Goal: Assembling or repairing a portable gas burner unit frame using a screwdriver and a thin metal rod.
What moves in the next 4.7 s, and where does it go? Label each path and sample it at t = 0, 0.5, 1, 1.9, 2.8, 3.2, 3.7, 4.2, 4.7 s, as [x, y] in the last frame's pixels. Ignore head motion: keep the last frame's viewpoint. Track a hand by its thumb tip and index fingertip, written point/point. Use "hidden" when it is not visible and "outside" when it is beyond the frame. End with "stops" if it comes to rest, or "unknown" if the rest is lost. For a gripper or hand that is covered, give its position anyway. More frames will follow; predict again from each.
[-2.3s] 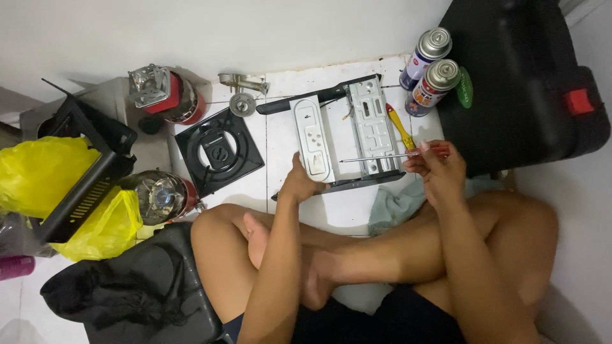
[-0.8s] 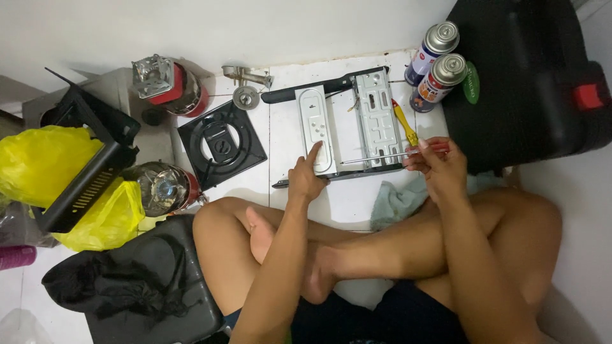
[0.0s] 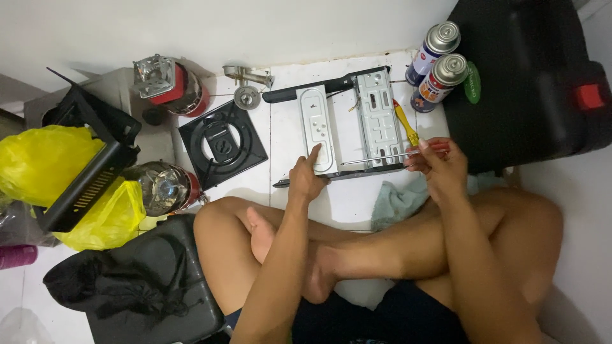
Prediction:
red-handled screwdriver: [397, 155] [396, 156] [396, 157] [395, 157] [394, 159] [393, 160] [385, 173] [363, 183] [353, 197]
left hand: [327, 183]/[319, 148] [328, 182]/[318, 145] [328, 182]/[312, 142] [324, 172]/[314, 144] [329, 172]/[316, 143] [327, 173]/[318, 143] [319, 174]/[323, 147] [314, 172]/[322, 146] [311, 170]/[321, 146]
right hand: [424, 142]/[430, 141] [422, 143]/[428, 142] [423, 143]/[429, 143] [422, 144]/[428, 143] [420, 145]/[426, 144] [418, 145]/[424, 145] [402, 159]/[408, 155] [380, 180]/[383, 169] [367, 203]/[364, 185]

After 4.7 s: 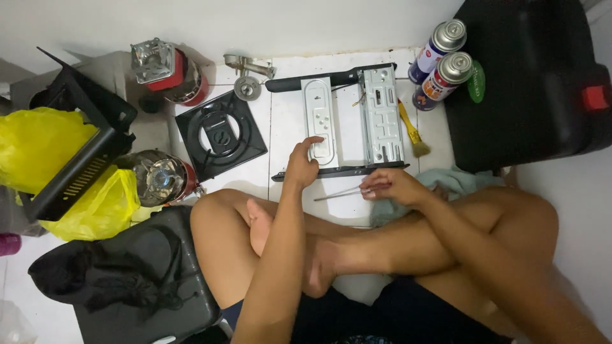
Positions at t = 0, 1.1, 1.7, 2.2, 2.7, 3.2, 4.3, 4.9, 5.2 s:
left hand: [312, 164]/[322, 140] [312, 160]/[316, 150] [311, 180]/[312, 172] [311, 180]/[312, 172] [312, 179]/[313, 171] [313, 177]/[314, 170] [320, 173]/[316, 169] [315, 169]/[318, 167] [316, 161]/[316, 165]
right hand: [367, 198]/[364, 181] [338, 150]/[344, 143] [338, 144]/[341, 142] [339, 143]/[341, 142] stops

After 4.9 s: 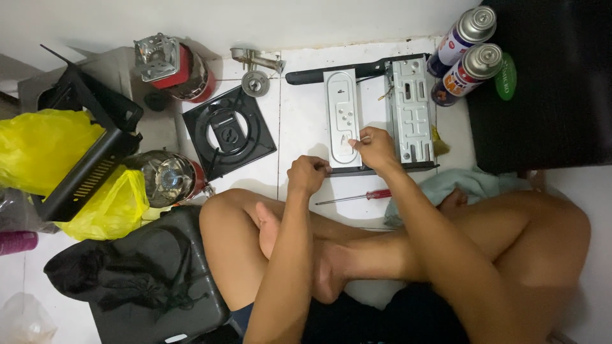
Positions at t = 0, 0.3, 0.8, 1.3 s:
left hand: [325, 170]/[327, 167] [325, 160]/[325, 164] [339, 171]/[330, 168] [338, 171]/[331, 171]
right hand: [354, 141]/[356, 139] [354, 141]/[356, 139] [355, 141]/[357, 138] [352, 156]/[353, 154]

